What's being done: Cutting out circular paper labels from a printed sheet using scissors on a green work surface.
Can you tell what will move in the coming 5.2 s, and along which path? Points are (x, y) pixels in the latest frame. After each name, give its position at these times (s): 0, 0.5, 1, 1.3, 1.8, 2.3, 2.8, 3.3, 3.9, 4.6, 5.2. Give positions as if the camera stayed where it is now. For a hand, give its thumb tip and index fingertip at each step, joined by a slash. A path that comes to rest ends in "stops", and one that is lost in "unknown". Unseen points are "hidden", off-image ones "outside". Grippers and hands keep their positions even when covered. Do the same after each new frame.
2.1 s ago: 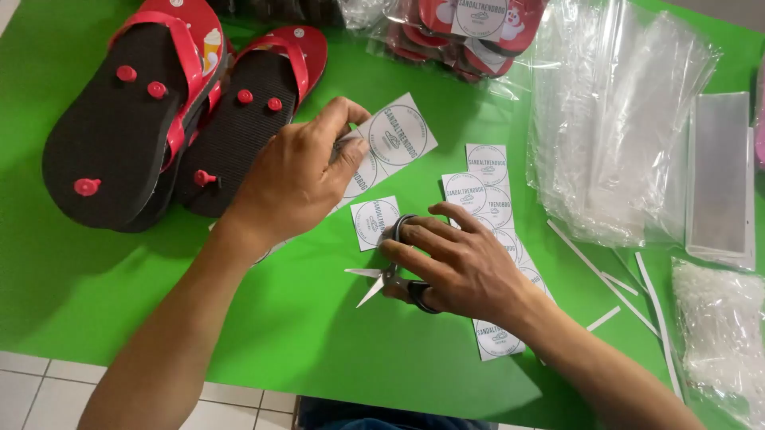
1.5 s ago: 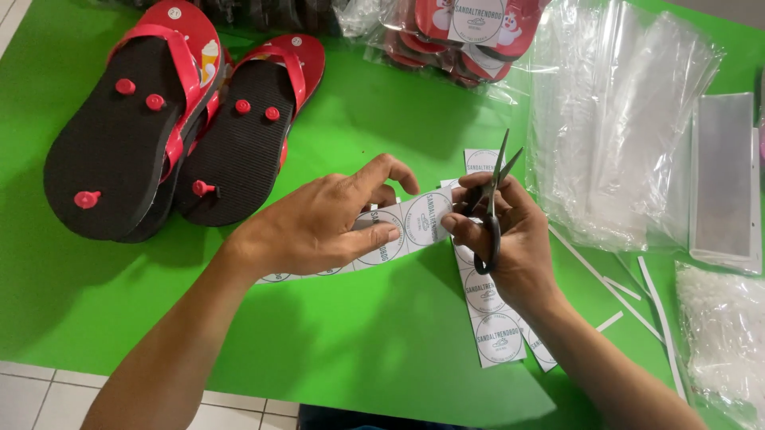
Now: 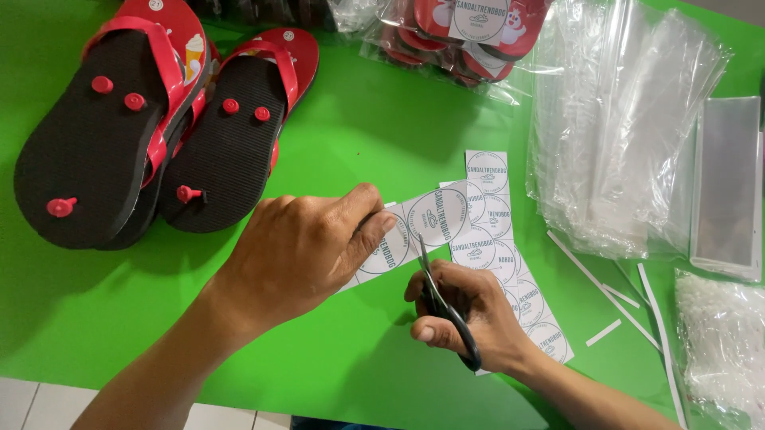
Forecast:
printed label strip: (368, 248) (375, 247) (375, 247) (375, 247) (376, 248) (376, 249) (375, 252) (374, 255) (374, 256) (372, 263) (369, 267)
left hand: (389, 220)/(359, 222) (393, 224)/(365, 222) (393, 225)/(364, 226) (392, 224)/(365, 226) (393, 224)/(363, 227) (392, 224)/(362, 228) (395, 229)/(368, 230) (397, 230)/(366, 233) (398, 232)/(367, 237) (400, 234)/(368, 243) (398, 235)/(364, 243)
right hand: (415, 329)/(412, 308) (417, 330)/(412, 307) (417, 326)/(414, 307) (417, 326)/(416, 308) (412, 323)/(420, 310) (409, 321)/(422, 314) (410, 320)/(418, 306) (409, 316)/(419, 307) (408, 316)/(420, 309) (402, 313)/(425, 312) (397, 307)/(434, 313)

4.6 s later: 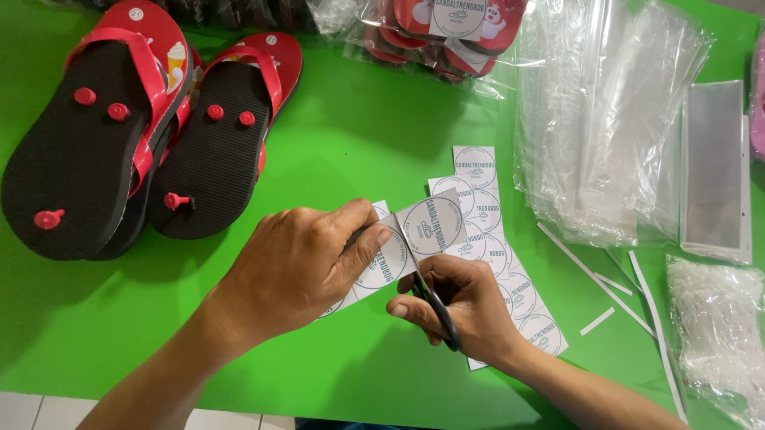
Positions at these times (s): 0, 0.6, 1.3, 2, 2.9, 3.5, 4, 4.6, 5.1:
black-handled scissors: (422, 284) (418, 281) (406, 271) (401, 268) (452, 222) (450, 296) (432, 290) stops
printed label strip: (361, 262) (358, 266) (344, 268) (331, 276) (347, 281) (361, 243) (366, 252) stops
square paper label: hidden hidden hidden (400, 214) (375, 211) stops
left hand: (387, 232)/(356, 242) (385, 232)/(353, 242) (371, 224)/(334, 243) (358, 219)/(322, 246) (399, 242)/(373, 239) (372, 229)/(338, 250) (376, 240)/(358, 257) (378, 240)/(372, 254) (377, 239)/(370, 254)
right hand: (393, 310)/(417, 308) (387, 304)/(425, 309) (377, 293)/(402, 299) (373, 293)/(392, 298) (423, 254)/(425, 224) (431, 331)/(426, 309) (406, 319)/(414, 305) stops

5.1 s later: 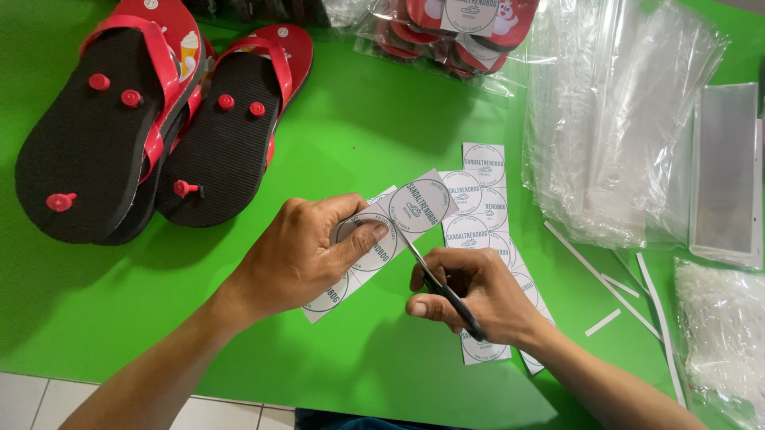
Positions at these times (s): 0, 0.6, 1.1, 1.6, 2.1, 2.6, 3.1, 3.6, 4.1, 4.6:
printed label strip: (373, 244) (373, 244) (374, 248) (374, 249) (376, 253) (376, 253) (377, 257) (377, 262) stops
left hand: (385, 231)/(377, 246) (385, 231)/(373, 249) (387, 236)/(393, 241) (383, 226)/(365, 257) (387, 231)/(367, 260) (387, 230)/(360, 260) (390, 235)/(357, 263) (393, 238)/(355, 266) (391, 233)/(370, 272) (391, 231)/(364, 271)

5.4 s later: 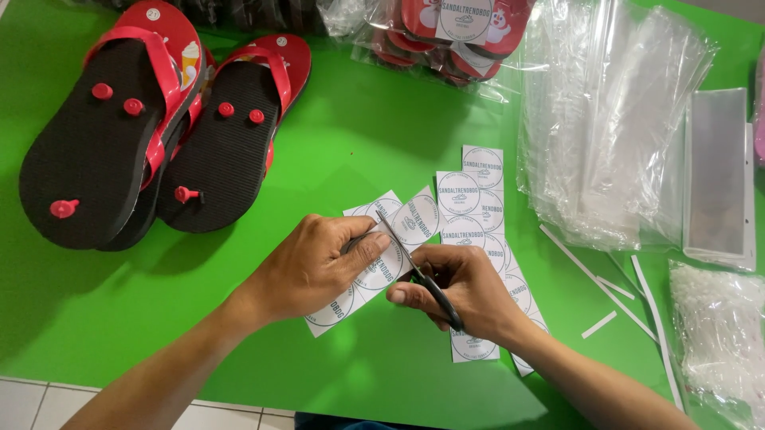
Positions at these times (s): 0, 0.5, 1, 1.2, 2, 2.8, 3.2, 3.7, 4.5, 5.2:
black-handled scissors: (418, 271) (417, 271) (429, 249) (443, 218) (440, 258) (431, 268) stops
printed label strip: (369, 265) (369, 265) (359, 274) (375, 252) (389, 179) (400, 209) stops
square paper label: hidden (413, 220) (396, 190) stops
left hand: (383, 234)/(356, 273) (383, 234)/(359, 271) (384, 226)/(364, 260) (396, 220)/(376, 238) (384, 200)/(370, 208) (397, 221)/(364, 247) (401, 223)/(369, 247) (398, 222)/(368, 246) (399, 217)/(371, 242) (396, 224)/(370, 246)
right hand: (392, 298)/(404, 289) (391, 297)/(402, 290) (397, 278)/(403, 256) (405, 240)/(411, 212) (414, 292)/(417, 263) (406, 304)/(411, 276) (406, 303)/(412, 275) (409, 299)/(415, 275) stops

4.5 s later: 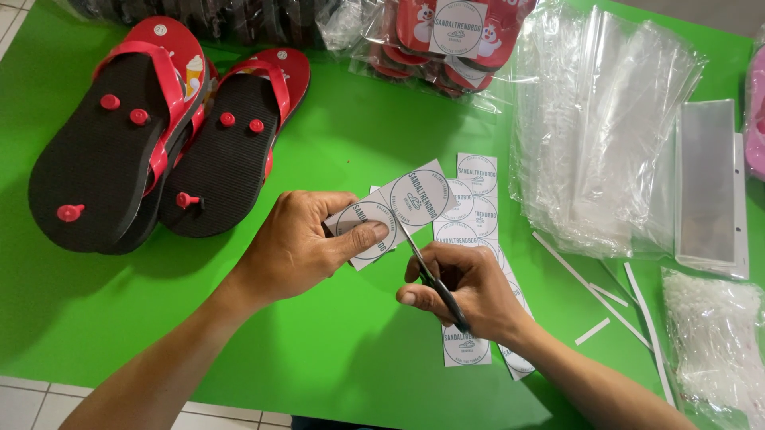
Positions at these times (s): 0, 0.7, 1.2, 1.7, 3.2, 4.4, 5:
black-handled scissors: (426, 271) (426, 271) (425, 271) (424, 270) (422, 269) (416, 265) (538, 225)
printed label strip: (391, 214) (393, 219) (392, 223) (394, 224) (380, 245) (367, 247) (372, 222)
square paper label: hidden hidden hidden hidden (424, 217) (401, 220) (401, 220)
left hand: (390, 222)/(364, 246) (388, 229)/(363, 250) (392, 236)/(366, 257) (393, 238)/(369, 259) (399, 246)/(367, 267) (381, 249)/(357, 265) (374, 226)/(389, 165)
right hand: (398, 298)/(408, 283) (398, 300)/(407, 283) (398, 299)/(407, 282) (396, 297)/(407, 283) (397, 291)/(409, 284) (392, 297)/(401, 284) (498, 239)/(512, 210)

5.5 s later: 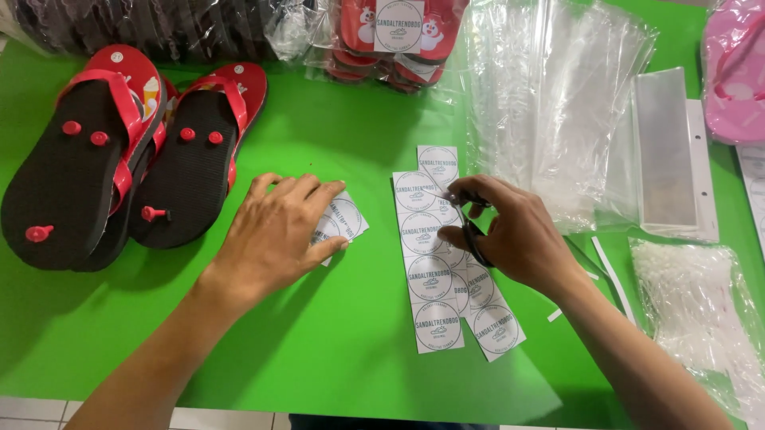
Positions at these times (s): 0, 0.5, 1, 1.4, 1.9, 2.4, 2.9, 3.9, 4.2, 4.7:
black-handled scissors: (464, 219) (412, 181) (408, 180) (409, 174) (420, 169) (435, 177) (342, 281) (408, 267) (398, 265) (392, 262)
printed label strip: (326, 234) (317, 249) (311, 238) (324, 239) (333, 224) (323, 225) (312, 226) hidden hidden hidden
printed label strip: (427, 259) (427, 258) (426, 257) (421, 259) (411, 254) (363, 249) (244, 166) (321, 233) (319, 235) (328, 243)
printed label strip: (446, 225) (446, 225) (446, 225) (440, 240) (437, 244) (421, 256) (433, 218) stops
printed label strip: (476, 282) (476, 282) (476, 282) (467, 285) (451, 293) stops
square paper label: (347, 217) (340, 227) (335, 239) (339, 235) (346, 224) (320, 203) (325, 211) hidden hidden hidden
left hand: (342, 242)/(342, 188) (314, 286)/(339, 204) (312, 267)/(332, 214) (363, 266)/(321, 181) (350, 239)/(345, 195) (368, 242)/(363, 245) (237, 144)/(237, 165) (322, 207)/(310, 227) (319, 210)/(308, 227) (328, 220)/(318, 226)
right hand: (444, 234)/(450, 194) (419, 210)/(405, 163) (419, 209)/(407, 170) (417, 207)/(405, 166) (419, 206)/(409, 167) (406, 223)/(411, 187) (352, 278)/(320, 256) (392, 298)/(393, 283) (381, 298)/(385, 283) (371, 296)/(381, 281)

